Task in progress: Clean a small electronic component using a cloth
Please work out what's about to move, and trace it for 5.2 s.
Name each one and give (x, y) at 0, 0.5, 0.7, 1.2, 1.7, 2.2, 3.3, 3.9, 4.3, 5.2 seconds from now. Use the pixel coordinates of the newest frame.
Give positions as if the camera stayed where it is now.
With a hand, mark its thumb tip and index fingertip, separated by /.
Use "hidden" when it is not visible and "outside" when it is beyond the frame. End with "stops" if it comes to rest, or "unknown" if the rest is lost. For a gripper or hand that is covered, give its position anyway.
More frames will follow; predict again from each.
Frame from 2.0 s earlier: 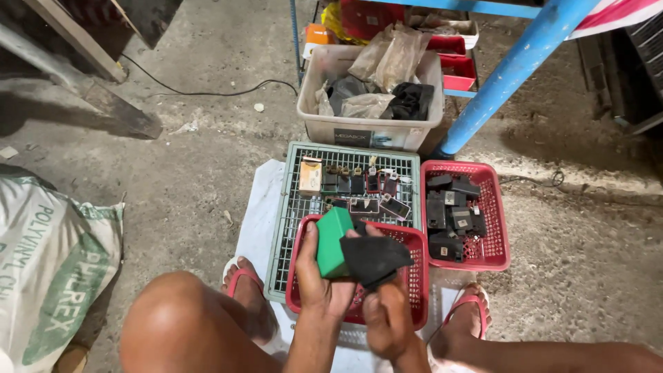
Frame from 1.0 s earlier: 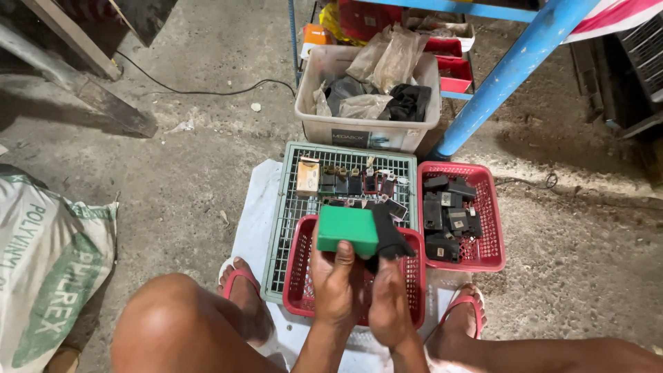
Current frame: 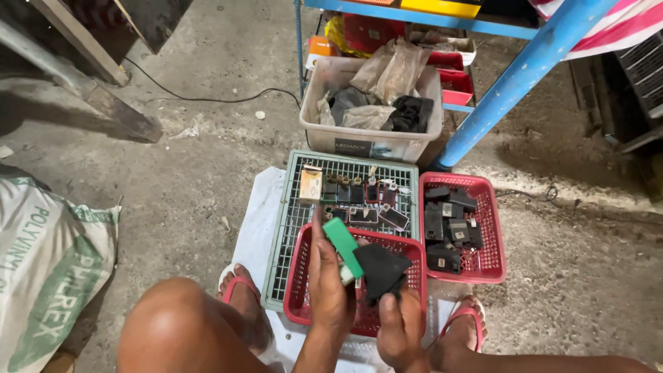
green electronic module with white connectors: (343, 249) (335, 252) (344, 251) (340, 241) (360, 277) (348, 269) (387, 271) (348, 259) (337, 248) (333, 242)
black cloth: (381, 269) (377, 270) (377, 270) (364, 279) (375, 253) (369, 263) (401, 225) (369, 246) (366, 246) (372, 261)
left hand: (317, 243)/(316, 208) (307, 239)/(319, 211) (325, 239)/(330, 213) (323, 238)/(341, 220) (345, 250)/(355, 230) (342, 247)/(348, 230) (382, 264)/(387, 238) (330, 243)/(358, 228) (323, 237)/(324, 206) (351, 255)/(309, 213)
right hand: (387, 303)/(370, 292) (358, 314)/(352, 280) (362, 324)/(357, 278) (365, 313)/(353, 275) (387, 286)/(368, 256) (383, 288)/(359, 268) (430, 270)/(405, 244) (376, 293)/(354, 257) (378, 294)/(360, 265) (380, 307)/(364, 261)

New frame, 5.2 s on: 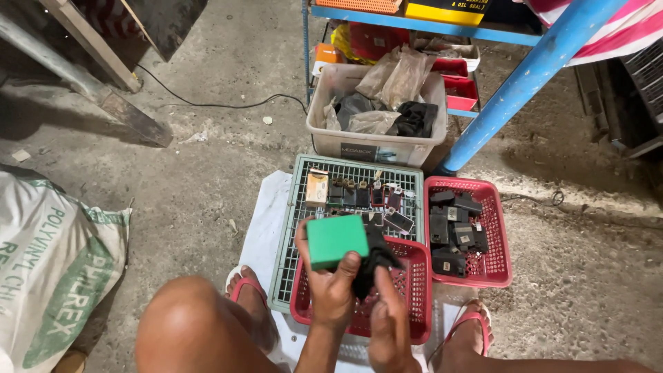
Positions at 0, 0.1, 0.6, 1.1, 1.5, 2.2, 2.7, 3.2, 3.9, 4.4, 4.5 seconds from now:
green electronic module with white connectors: (337, 241) (354, 246) (347, 243) (357, 245) (344, 245) (363, 266) (376, 277) (385, 279) (391, 275) (365, 262) (361, 265)
black cloth: (376, 260) (394, 242) (391, 241) (408, 256) (382, 258) (400, 246) (405, 251) (413, 254) (437, 268) (382, 260) (383, 250)
left hand: (354, 254)/(313, 213) (373, 265)/(332, 213) (356, 257)/(326, 214) (323, 244)/(361, 218) (322, 238)/(356, 232) (320, 245)/(371, 228) (363, 266)/(385, 244) (374, 270)/(394, 250) (366, 271)/(357, 222) (332, 244)/(371, 235) (330, 244)/(360, 231)
right hand: (384, 305)/(368, 260) (400, 296)/(391, 256) (385, 292)/(374, 250) (417, 282)/(402, 250) (373, 296)/(362, 276) (391, 279)/(390, 296) (388, 272)/(398, 260) (401, 277)/(404, 272) (430, 295)/(427, 262) (377, 283)/(375, 262) (376, 275)/(375, 254)

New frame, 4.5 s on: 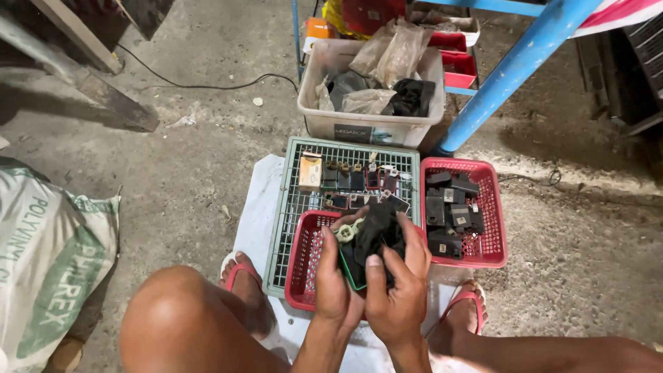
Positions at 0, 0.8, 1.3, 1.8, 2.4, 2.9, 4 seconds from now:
green electronic module with white connectors: (355, 252) (357, 243) (362, 246) (366, 248) (368, 246) (372, 245) (382, 239)
black cloth: (378, 236) (373, 263) (382, 273) (387, 274) (390, 272) (392, 273) (389, 288)
left hand: (323, 231)/(354, 217) (325, 230)/(350, 213) (353, 254)/(356, 213) (362, 265)/(357, 219) (362, 265)/(359, 214) (364, 268)/(370, 213) (389, 263)/(397, 242)
right hand: (371, 262)/(369, 241) (356, 275)/(355, 257) (360, 269)/(364, 254) (370, 265)/(376, 249) (368, 275)/(367, 258) (373, 269)/(378, 251) (391, 271)/(392, 271)

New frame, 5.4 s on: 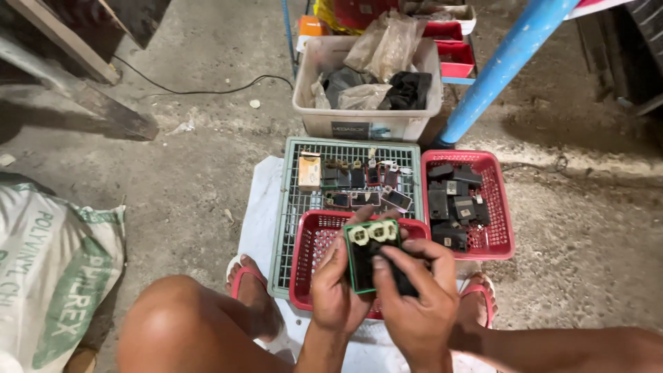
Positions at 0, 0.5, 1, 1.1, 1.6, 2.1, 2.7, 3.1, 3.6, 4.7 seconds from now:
green electronic module with white connectors: (373, 252) (378, 247) (365, 243) (355, 244) (341, 246) (339, 245) (348, 248) (337, 244) (337, 237) (327, 282)
black cloth: (399, 271) (389, 264) (365, 262) (360, 279) (390, 265) (385, 273) (374, 292) (378, 294) (367, 289) (370, 308)
left hand: (345, 237)/(371, 207) (352, 239)/(374, 210) (337, 235)/(360, 204) (326, 231)/(346, 199) (308, 231)/(328, 199) (310, 239)/(325, 202) (331, 245)/(344, 213) (298, 232)/(325, 207) (303, 224)/(317, 206) (296, 258)/(301, 244)
right hand: (380, 267)/(387, 249) (364, 269)/(368, 253) (352, 279)/(352, 254) (349, 289)/(346, 269) (404, 265)/(404, 252) (369, 275)/(368, 255) (371, 267)/(371, 263) (372, 266)/(370, 247) (362, 263)/(364, 245) (355, 282)/(338, 265)

